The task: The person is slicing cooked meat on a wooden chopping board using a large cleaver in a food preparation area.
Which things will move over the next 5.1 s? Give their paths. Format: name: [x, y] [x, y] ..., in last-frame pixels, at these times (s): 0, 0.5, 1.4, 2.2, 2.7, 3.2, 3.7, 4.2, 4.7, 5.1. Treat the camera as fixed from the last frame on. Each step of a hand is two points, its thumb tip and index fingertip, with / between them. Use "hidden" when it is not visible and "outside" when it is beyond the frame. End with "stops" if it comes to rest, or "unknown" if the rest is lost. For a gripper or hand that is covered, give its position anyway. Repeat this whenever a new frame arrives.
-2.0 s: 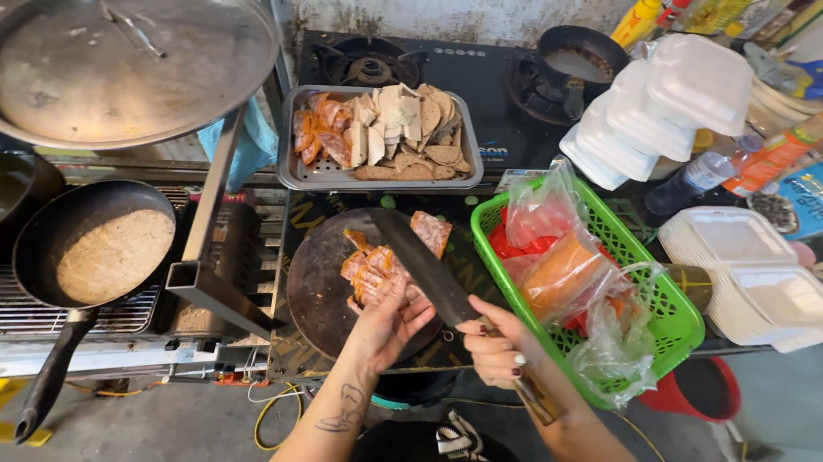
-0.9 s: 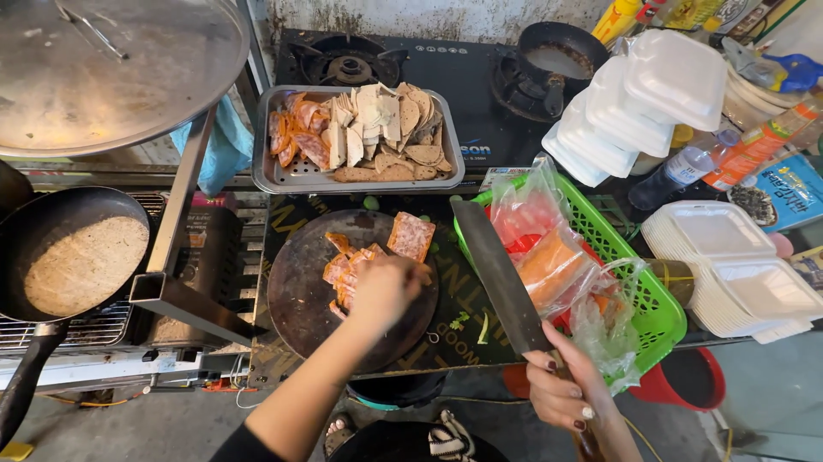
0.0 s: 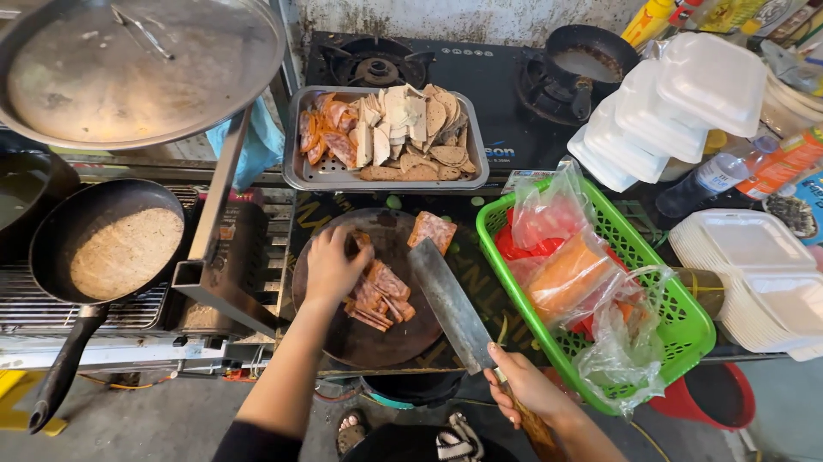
large cleaver with wooden handle: [454, 311] [442, 307] [379, 217] [480, 174] [540, 214] [416, 313] [412, 330] [591, 322] outside [818, 402]
pile of pink-orange meat strips: [381, 295] [381, 295] [355, 164] [342, 139] [334, 131] stops
orange-skinned chunk of meat: [432, 232] [432, 232] [432, 232] [432, 232] [405, 268] [380, 302] [376, 303] [370, 279] [469, 286] [554, 293]
crumpled clear plastic bag: [622, 346] [622, 346] [622, 346] [622, 346] [622, 346] [622, 346] [622, 346] [622, 346] [633, 344] [587, 341]
left hand: [368, 249]/[352, 227] [353, 277]/[350, 266] [354, 141]/[342, 103] [334, 86]/[329, 58] [438, 233]/[436, 213] [384, 314]/[368, 287] [384, 321]/[364, 294] [373, 299]/[365, 275] [644, 334]/[660, 312] [626, 329]/[626, 302]
right hand: [486, 342]/[494, 385] [477, 338]/[479, 378] [394, 231]/[397, 274] [511, 231]/[500, 277] [566, 277]/[551, 328] [458, 358]/[481, 366] [467, 383]/[490, 386] [644, 429]/[629, 460] outside outside

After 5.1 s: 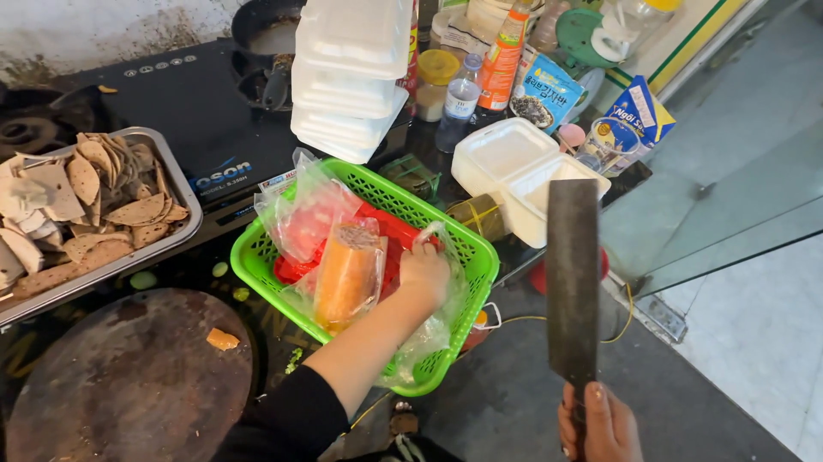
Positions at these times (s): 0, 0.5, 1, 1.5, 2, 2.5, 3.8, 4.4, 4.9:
large cleaver with wooden handle: [574, 285] [532, 267] [499, 255] [241, 349] [215, 424] [170, 422] [166, 408] [202, 419] [229, 404]
orange-skinned chunk of meat: [331, 309] [445, 256] [380, 257] [133, 412] [106, 445] [104, 445] [131, 449] [133, 433] [130, 438]
crumpled clear plastic bag: [428, 308] [420, 307] [408, 309] [471, 264] stops
left hand: [437, 289]/[434, 260] [429, 262]/[434, 239] [369, 235]/[383, 221] [157, 420]/[158, 400] [157, 446]/[128, 432] [156, 447]/[123, 432] [178, 425]/[139, 417] [183, 428]/[139, 416] [178, 423]/[135, 419]
right hand: [594, 382]/[567, 408] [567, 353]/[546, 386] [542, 351]/[525, 385] [327, 399]/[347, 429] [292, 450]/[320, 430] [240, 444]/[277, 429] [234, 429]/[273, 424] [270, 440]/[306, 420] [286, 428]/[323, 409]

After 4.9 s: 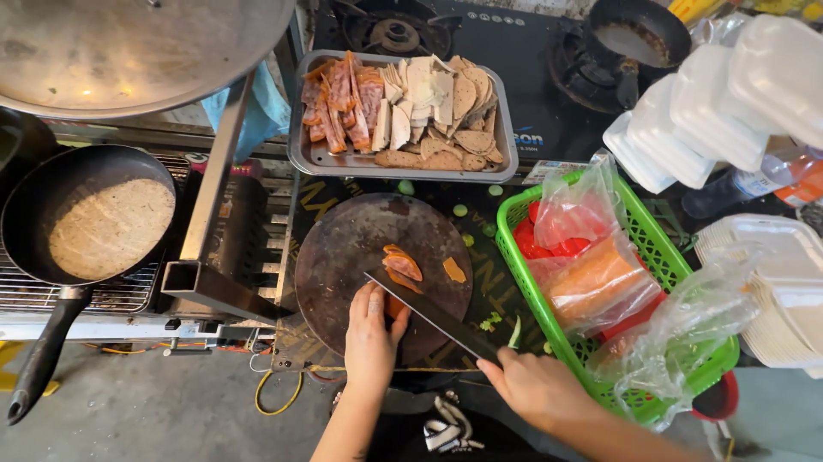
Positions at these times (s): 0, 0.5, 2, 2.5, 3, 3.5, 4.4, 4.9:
large cleaver with wooden handle: [435, 316] [412, 307] [372, 265] [362, 277] [371, 260] [361, 277] [362, 283] [374, 268]
right hand: [482, 366]/[505, 369] [463, 357]/[487, 366] [418, 304]/[440, 335] [408, 316]/[437, 325] [423, 295]/[444, 324] [410, 316]/[440, 323] [408, 321]/[438, 330] [429, 299]/[456, 329]

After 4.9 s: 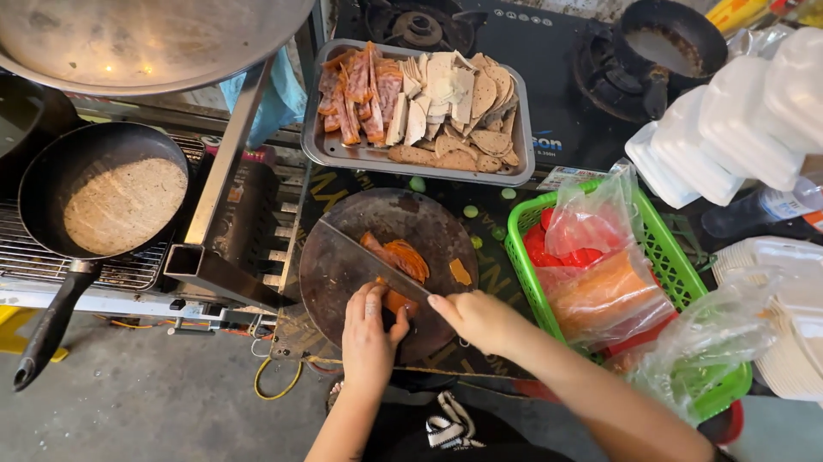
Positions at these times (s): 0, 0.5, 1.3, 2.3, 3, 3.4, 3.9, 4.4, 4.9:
large cleaver with wooden handle: [378, 262] [361, 272] [422, 315] [433, 316] [362, 270] [410, 304] [409, 302] [355, 269] [483, 268]
left hand: [402, 308]/[384, 289] [401, 307]/[379, 292] [401, 310]/[379, 297] [398, 312]/[384, 296] [387, 310]/[385, 296] [377, 315]/[382, 295] [376, 316]/[381, 295] [378, 308]/[382, 299] [438, 310]/[441, 301]
right hand: [431, 298]/[455, 330] [409, 311]/[435, 329] [486, 358]/[520, 385] [496, 353]/[537, 380] [422, 295]/[445, 341] [476, 342]/[509, 371] [471, 337]/[510, 357] [411, 301]/[429, 333] [551, 314]/[557, 368]

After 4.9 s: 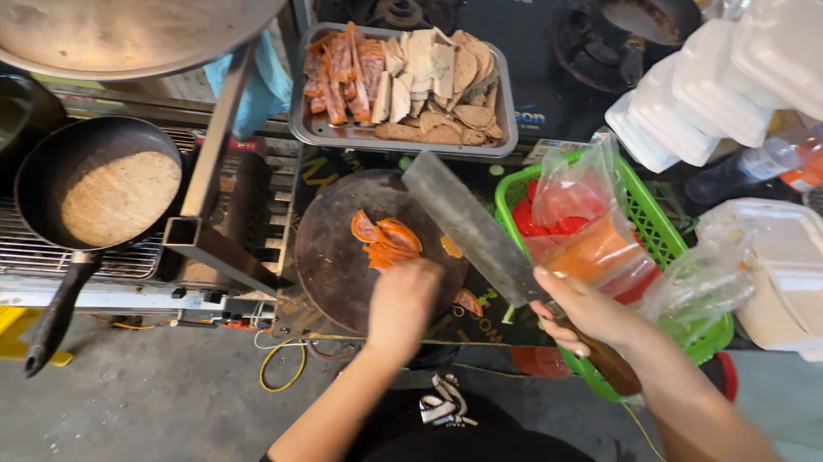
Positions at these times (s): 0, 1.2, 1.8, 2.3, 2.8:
large cleaver with wooden handle: [473, 234] [420, 292] [403, 123] [483, 153] [428, 278]
bunch of orange-edged meat slices: [388, 243] [373, 222] [366, 31] [354, 42] [340, 54]
left hand: [433, 279]/[436, 271] [388, 232]/[381, 217] [380, 46]/[370, 24] [379, 40]/[366, 10] [352, 165]/[331, 147]
right hand: [540, 272]/[549, 322] [441, 305]/[445, 350] [439, 154]/[426, 211] [522, 214]/[501, 267] [439, 312]/[461, 306]

